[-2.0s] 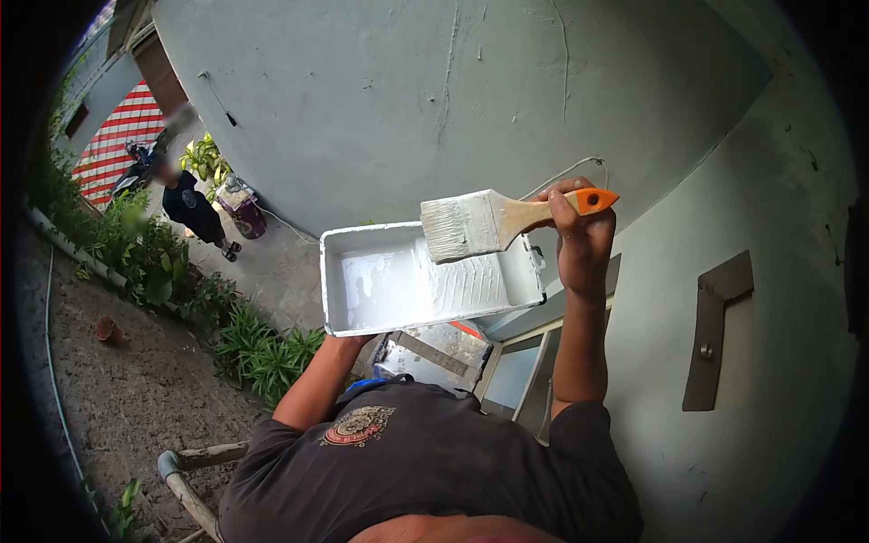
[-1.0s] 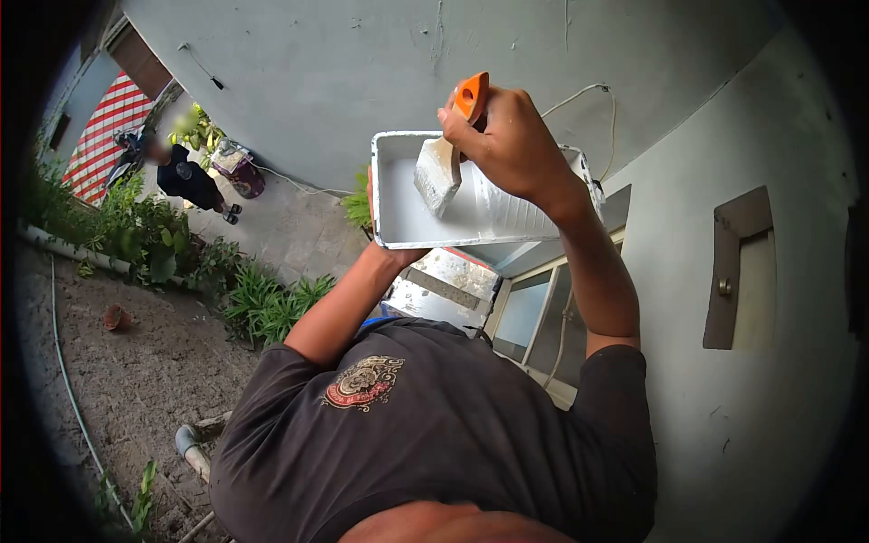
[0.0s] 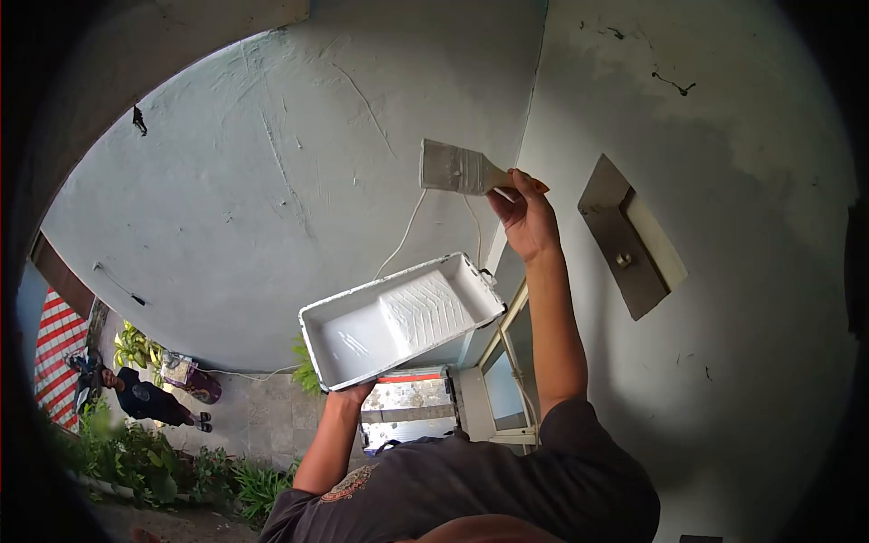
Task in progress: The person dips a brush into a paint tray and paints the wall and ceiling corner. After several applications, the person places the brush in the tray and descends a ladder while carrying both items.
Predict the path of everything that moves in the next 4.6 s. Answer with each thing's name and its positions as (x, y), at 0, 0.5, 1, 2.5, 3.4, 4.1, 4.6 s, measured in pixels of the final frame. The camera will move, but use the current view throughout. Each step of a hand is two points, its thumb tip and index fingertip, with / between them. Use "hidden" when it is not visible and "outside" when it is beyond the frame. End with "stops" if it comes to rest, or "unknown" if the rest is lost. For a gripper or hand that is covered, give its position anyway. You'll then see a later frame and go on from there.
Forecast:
paintbrush with orange-tipped wooden handle: (482, 174) (540, 17) (529, 30) (497, 6) hidden (433, 24) hidden
white paint tray: (391, 321) (394, 313) (397, 306) (390, 309) (382, 309) (372, 310) (369, 311)
right hand: (520, 173)/(514, 176) (548, 20)/(548, 19) (534, 25)/(534, 23) (494, 9)/(494, 5) outside (434, 24)/(435, 25) outside

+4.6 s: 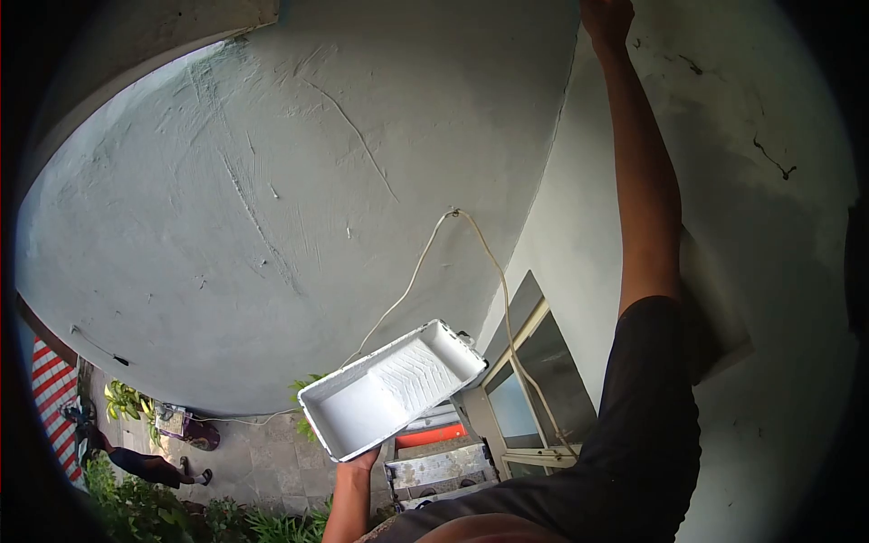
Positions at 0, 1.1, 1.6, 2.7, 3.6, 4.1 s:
paintbrush with orange-tipped wooden handle: hidden hidden (570, 19) (533, 123) (530, 190) (503, 351)
white paint tray: (390, 390) (401, 389) (403, 391) (408, 395) (409, 402) (450, 417)
left hand: (337, 414)/(353, 400) (348, 410)/(367, 397) (350, 411)/(367, 396) (353, 413)/(371, 400) (355, 423)/(371, 407) (355, 431)/(400, 415)
right hand: outside outside (557, 14)/(558, 12) (538, 112)/(537, 109) (535, 189)/(535, 187) (513, 326)/(516, 317)

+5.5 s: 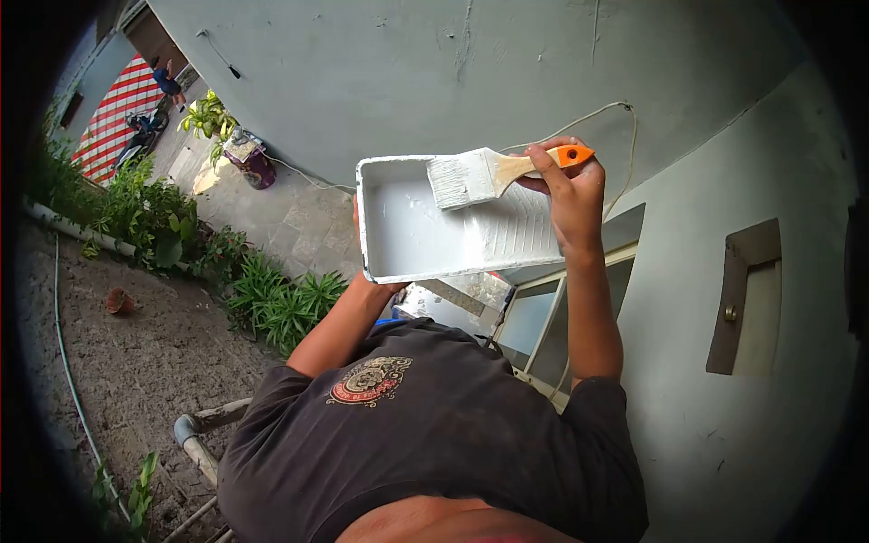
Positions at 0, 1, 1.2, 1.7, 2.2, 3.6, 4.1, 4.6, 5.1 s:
paintbrush with orange-tipped wooden handle: (505, 170) (504, 170) (532, 182) (551, 179) (710, 108) (793, 64) (774, 92) (780, 84) hidden
white paint tray: (459, 220) (447, 206) (454, 202) (461, 199) hidden (498, 184) stops
left hand: (373, 195)/(429, 179) (379, 197)/(411, 177) (367, 189)/(411, 172) (387, 192)/(418, 177) unknown
right hand: (535, 148)/(540, 150) (546, 146)/(535, 149) (570, 155)/(560, 162) (589, 155)/(577, 159) (737, 150)/(722, 131) unknown

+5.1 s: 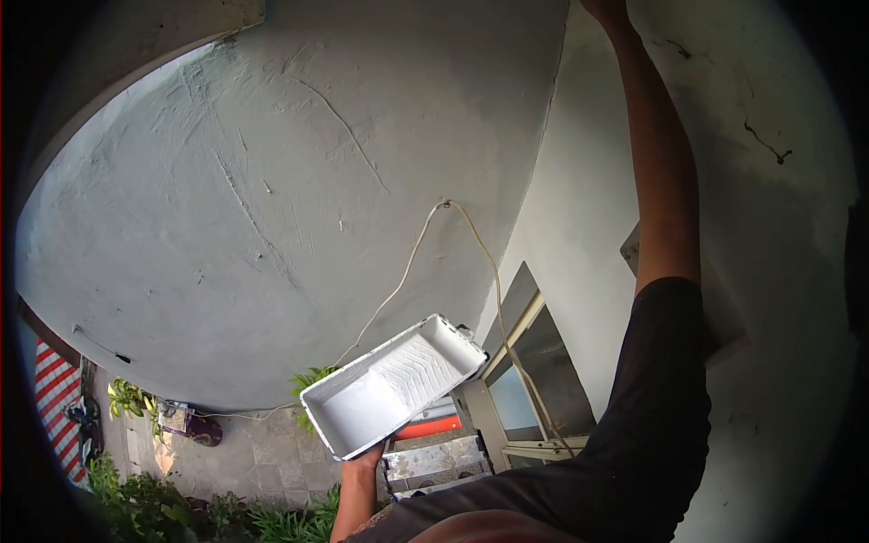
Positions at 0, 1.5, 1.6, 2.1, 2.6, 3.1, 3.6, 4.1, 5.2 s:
paintbrush with orange-tipped wooden handle: hidden (538, 137) (538, 107) (526, 117) (546, 320) (608, 402) (619, 437) (634, 462) (613, 445)
white paint tray: (392, 387) (395, 393) (396, 393) (397, 398) (442, 413) (488, 429) (519, 436) (539, 447) (523, 443)
left hand: (342, 414)/(358, 398) (343, 417)/(361, 401) (347, 416)/(363, 400) (344, 424)/(360, 408) (379, 424)/(397, 416) (433, 424)/(454, 417) (477, 432)/(497, 427) (497, 432)/(518, 430) (447, 435)/(469, 424)
right hand: outside (543, 128)/(545, 123) (544, 101)/(545, 98) (532, 124)/(533, 117) (591, 317)/(574, 319) (647, 403)/(632, 403) (650, 435)/(638, 435) (665, 462)/(652, 462) (653, 447)/(638, 446)

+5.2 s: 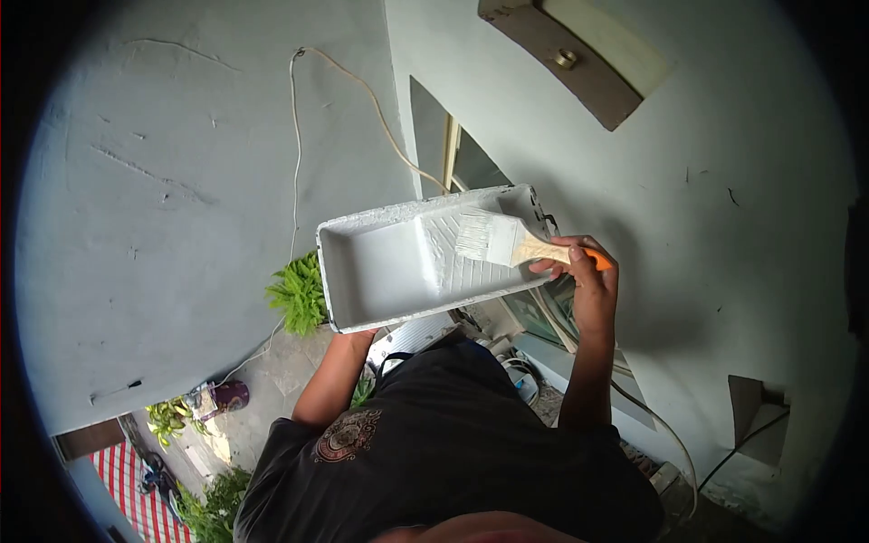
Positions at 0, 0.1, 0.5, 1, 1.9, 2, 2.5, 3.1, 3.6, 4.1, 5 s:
paintbrush with orange-tipped wooden handle: (527, 244) (507, 242) (487, 217) (481, 229) (470, 256) stops
white paint tray: (432, 259) (428, 256) (424, 244) (422, 250) (435, 274) (434, 275) (430, 272) (429, 269) (430, 280) stops
left hand: (341, 272)/(361, 253) (338, 273)/(357, 252) (350, 260)/(367, 241) (344, 265)/(362, 248) (357, 307)/(372, 304) (357, 303)/(373, 301) (355, 298)/(369, 299) (354, 299)/(367, 302) (363, 309)/(376, 312) (362, 309)/(376, 310) (364, 314)/(377, 319)
right hand: (576, 244)/(557, 244) (548, 232)/(530, 233) (516, 203)/(515, 173) (508, 236)/(493, 222) (498, 253)/(487, 247) (499, 254)/(486, 248) (491, 249)/(479, 242) (487, 239)/(478, 234) (485, 256)/(477, 248) (508, 253)/(494, 249) (479, 262)/(466, 267)

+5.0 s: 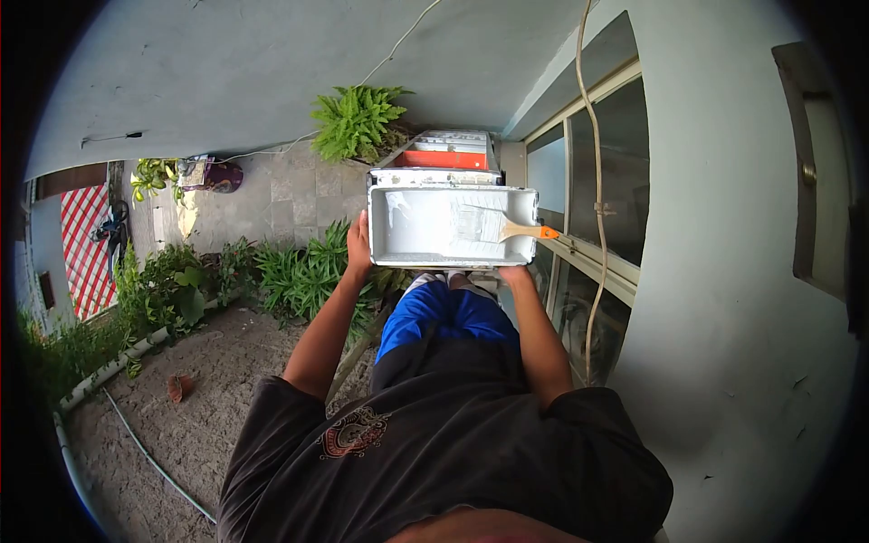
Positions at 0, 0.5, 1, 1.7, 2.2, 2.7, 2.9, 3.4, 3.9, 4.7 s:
left hand: (362, 214)/(375, 224) (361, 201)/(371, 200) (372, 199)/(387, 202) (371, 195)/(385, 205) (374, 195)/(383, 208) (374, 195)/(387, 204) (373, 194)/(386, 201) (373, 193)/(384, 194) stops

